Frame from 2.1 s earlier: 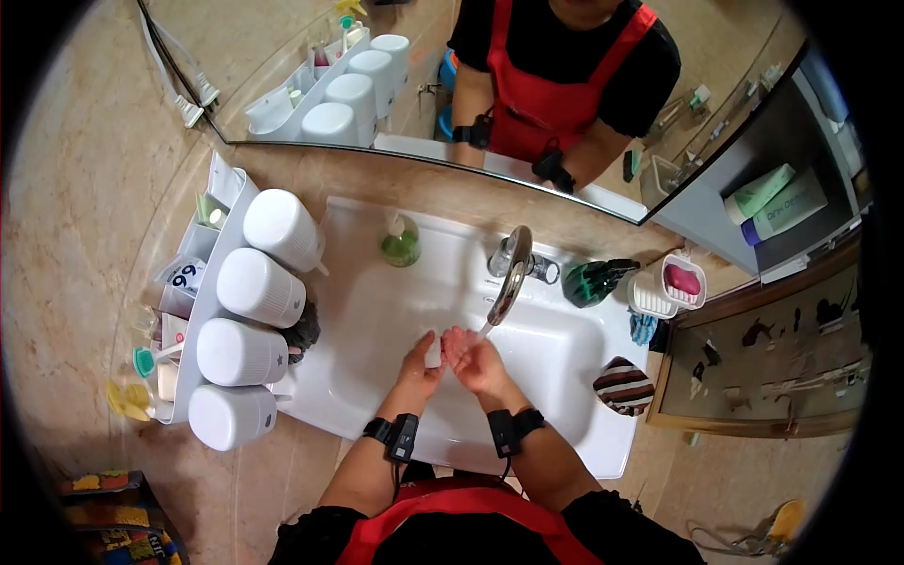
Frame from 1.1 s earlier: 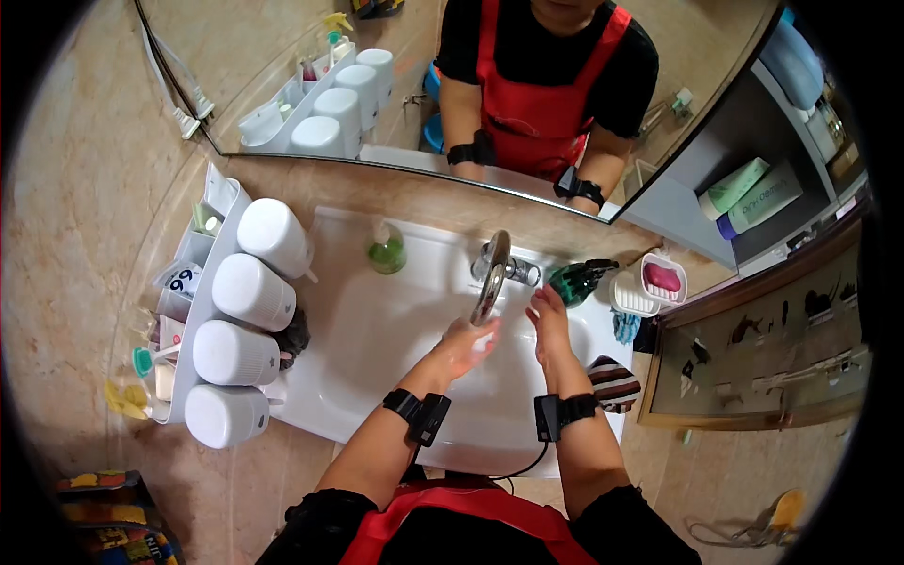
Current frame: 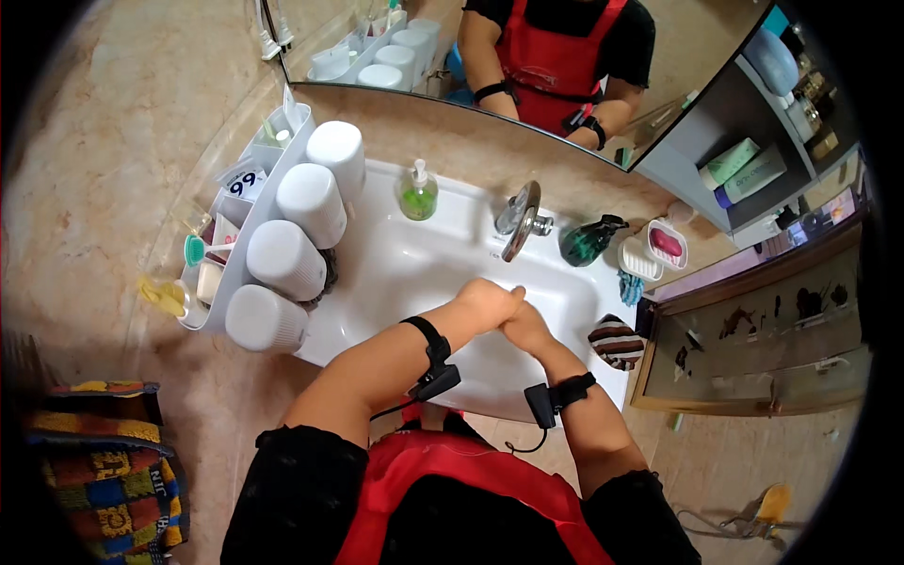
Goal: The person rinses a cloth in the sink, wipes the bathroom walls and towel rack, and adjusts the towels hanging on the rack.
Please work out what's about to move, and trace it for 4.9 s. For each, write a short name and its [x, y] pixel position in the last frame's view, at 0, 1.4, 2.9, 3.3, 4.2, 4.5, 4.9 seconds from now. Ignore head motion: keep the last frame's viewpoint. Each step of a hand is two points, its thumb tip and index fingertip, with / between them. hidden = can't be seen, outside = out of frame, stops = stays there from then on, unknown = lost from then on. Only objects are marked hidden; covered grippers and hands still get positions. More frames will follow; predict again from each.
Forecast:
white cloth: hidden hidden [521, 338] [559, 347] [560, 346] [553, 322] [514, 347]
left hand: [504, 311]/[502, 301] [549, 279]/[549, 270] [526, 354]/[508, 330] [543, 347]/[532, 339] [510, 342]/[508, 316] [475, 292]/[472, 288] [568, 335]/[572, 318]
right hand: [497, 323]/[498, 308] [539, 290]/[537, 285] [532, 349]/[528, 336] [562, 345]/[570, 331] [615, 330]/[607, 315] [613, 333]/[617, 319] [581, 379]/[575, 359]

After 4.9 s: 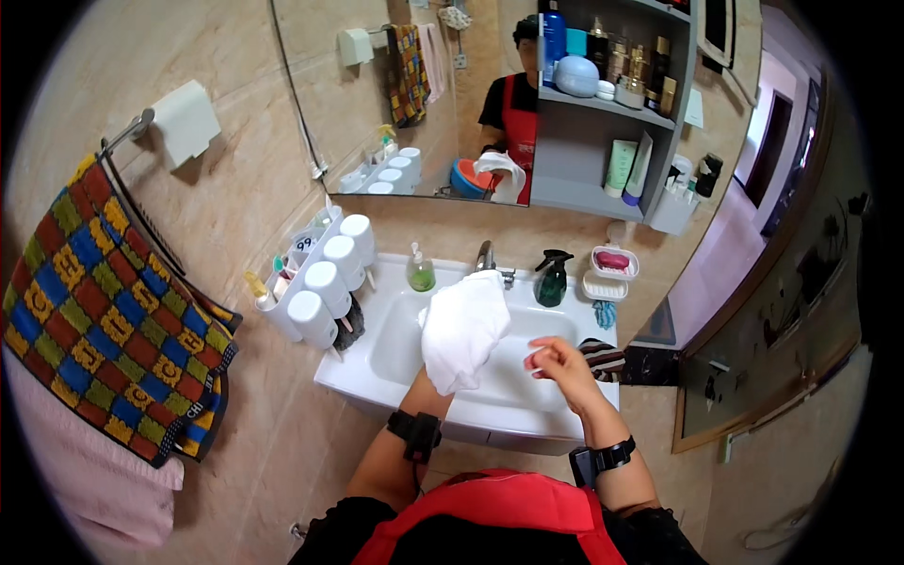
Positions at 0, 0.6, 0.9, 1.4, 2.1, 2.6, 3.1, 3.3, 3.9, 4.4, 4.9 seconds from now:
white cloth: [463, 328] [506, 350] [512, 355] [522, 382] [519, 395] [497, 354] [496, 350] [472, 322] [170, 52] hidden outside
left hand: [501, 315]/[501, 304] [509, 326]/[523, 313] [468, 322]/[477, 312] [499, 364]/[514, 362] [481, 362]/[502, 362] [493, 331]/[510, 323] [474, 336]/[497, 323] [442, 305]/[466, 287] [148, 23]/[132, 29] unknown
right hand: [534, 360]/[527, 348] [511, 355]/[509, 340] [535, 345]/[525, 334] [526, 366]/[518, 363] [517, 370]/[501, 365] [507, 340]/[515, 311] [517, 343]/[524, 315] [544, 336]/[550, 314] [538, 350]/[542, 330] [500, 341]/[506, 320] [498, 356]/[505, 339]

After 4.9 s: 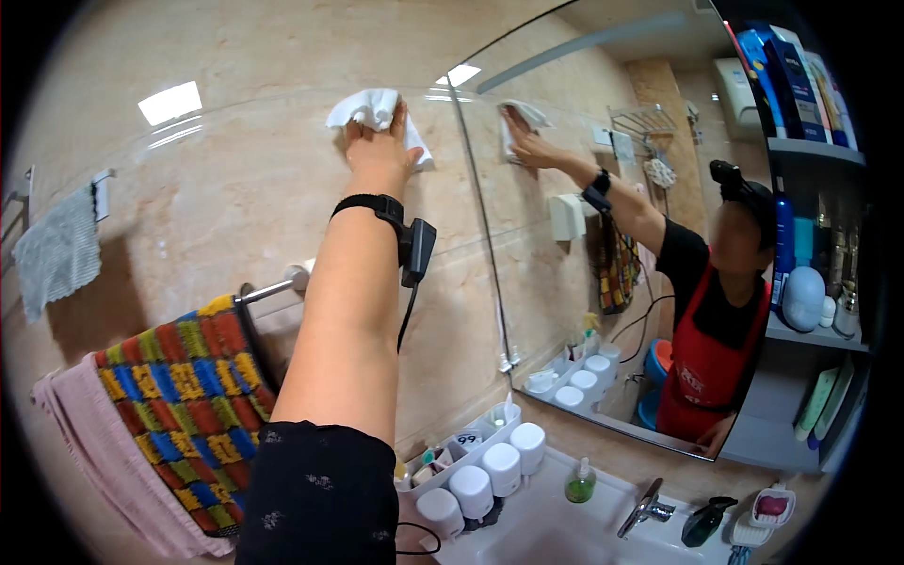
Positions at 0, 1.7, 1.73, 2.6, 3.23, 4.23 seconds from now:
white cloth: [373, 116] [502, 461] [511, 484] outside [444, 539] [397, 359]
left hand: [414, 153]/[398, 106] [446, 422]/[484, 421] [447, 451]/[492, 447] [399, 543]/[424, 550] [392, 525]/[405, 507] outside
right hand: outside outside outside outside [492, 528]/[461, 509] [367, 372]/[395, 341]

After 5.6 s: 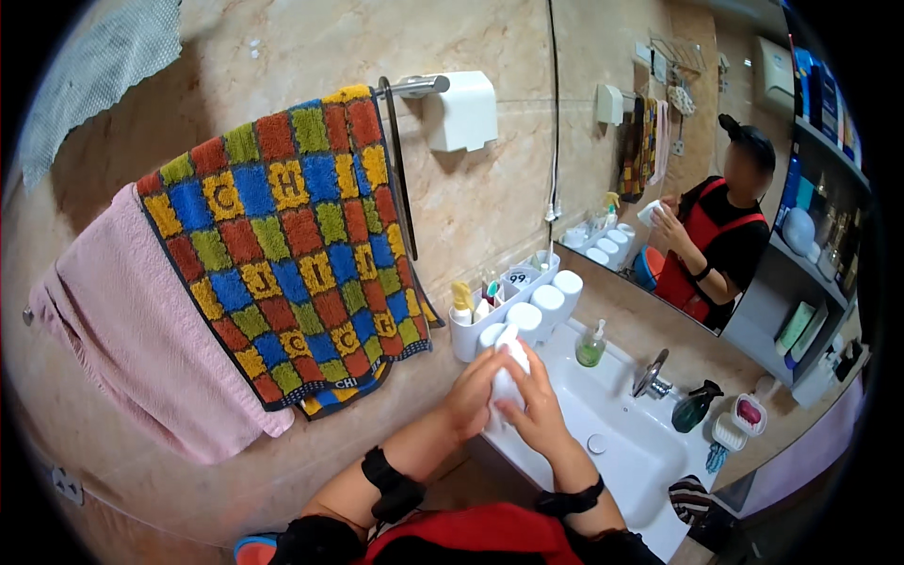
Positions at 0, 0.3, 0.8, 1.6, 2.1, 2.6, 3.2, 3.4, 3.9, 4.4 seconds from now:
white cloth: [508, 374] [510, 299] [413, 170] [402, 143] [395, 126] [417, 216] [396, 232] [389, 239] [334, 142] [321, 140]
multicolored checkered towel: [290, 254] [284, 255] [255, 243] [246, 232] [261, 222] [272, 229] [272, 229] [262, 227] [199, 242] [203, 220]
brown wide-tooth hooked comb: [403, 177] [403, 177] [403, 177] [403, 177] [403, 177] [377, 150] [449, 148] [433, 180] [433, 180] hidden
left hand: [507, 354]/[521, 346] [449, 357]/[462, 331] [314, 409]/[301, 383] [300, 426]/[292, 414] [377, 403]/[355, 377] [376, 229]/[393, 187] [434, 223]/[452, 178] [368, 297]/[353, 256] [232, 372]/[226, 318] [260, 365]/[254, 338]
right hand: [512, 393]/[515, 356] [526, 285]/[537, 264] [372, 227]/[368, 194] [314, 203]/[297, 173] [369, 184]/[383, 139] [380, 259]/[399, 218] [370, 275]/[386, 242] [364, 275]/[385, 240] [293, 187]/[305, 146] [279, 197]/[274, 162]

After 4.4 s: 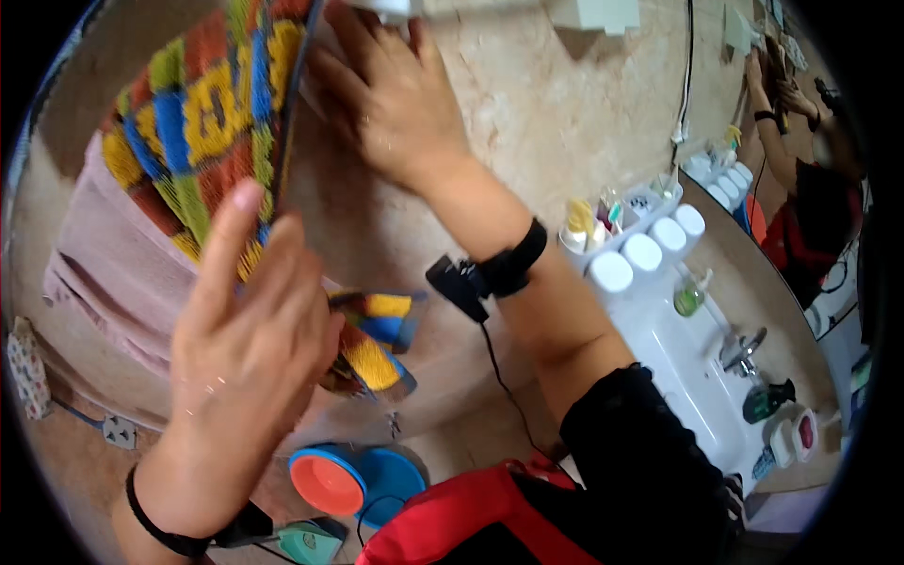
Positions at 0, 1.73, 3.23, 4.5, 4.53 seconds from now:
white cloth: [384, 8] hidden outside outside [653, 559]
multicolored checkered towel: [212, 141] [302, 186] stops
left hand: [307, 321]/[295, 292] [574, 440]/[578, 444] [537, 563]/outside [625, 505]/[628, 497] [632, 492]/[636, 484]
right hand: [330, 88]/[316, 45] [520, 188]/[522, 157] outside outside outside/[628, 556]

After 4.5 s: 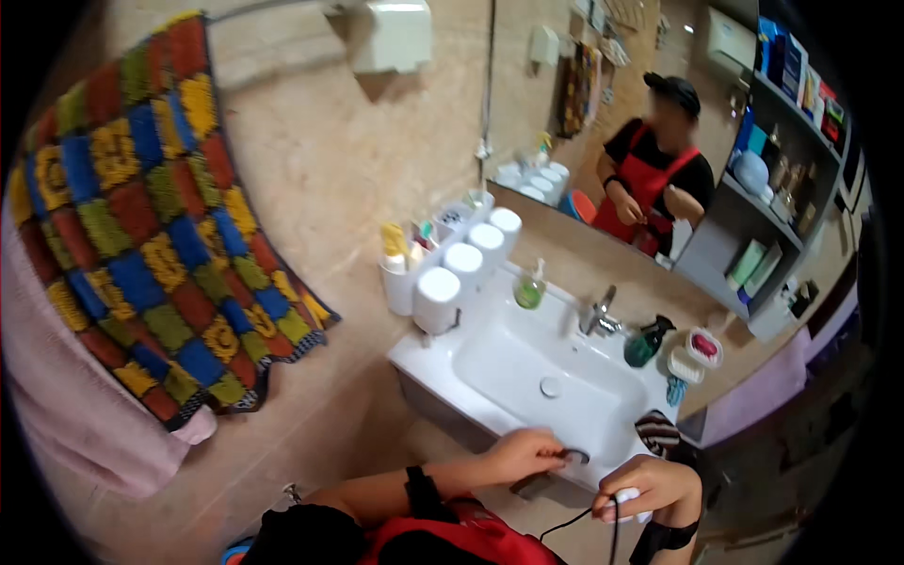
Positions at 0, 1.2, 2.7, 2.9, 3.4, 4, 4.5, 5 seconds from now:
white cloth: [626, 499] [571, 241] outside outside [487, 111] [478, 200] [448, 49] outside
brown wide-tooth hooked comb: [545, 472] [359, 95] [312, 54] [312, 54] [312, 54] [387, 34] [302, 25] [319, 23]
left hand: [560, 466]/[559, 458] [367, 10]/outside [355, 442]/[353, 404] [349, 441]/[348, 403] [366, 118]/[348, 54] [418, 131]/[403, 91] [395, 98]/[373, 58] [367, 118]/[355, 68]
right hand: [609, 518]/[598, 512] [587, 215]/[566, 203] outside outside [504, 60]/[483, 48] [506, 159]/[489, 138] [454, 49]/[461, 20] [338, 3]/outside

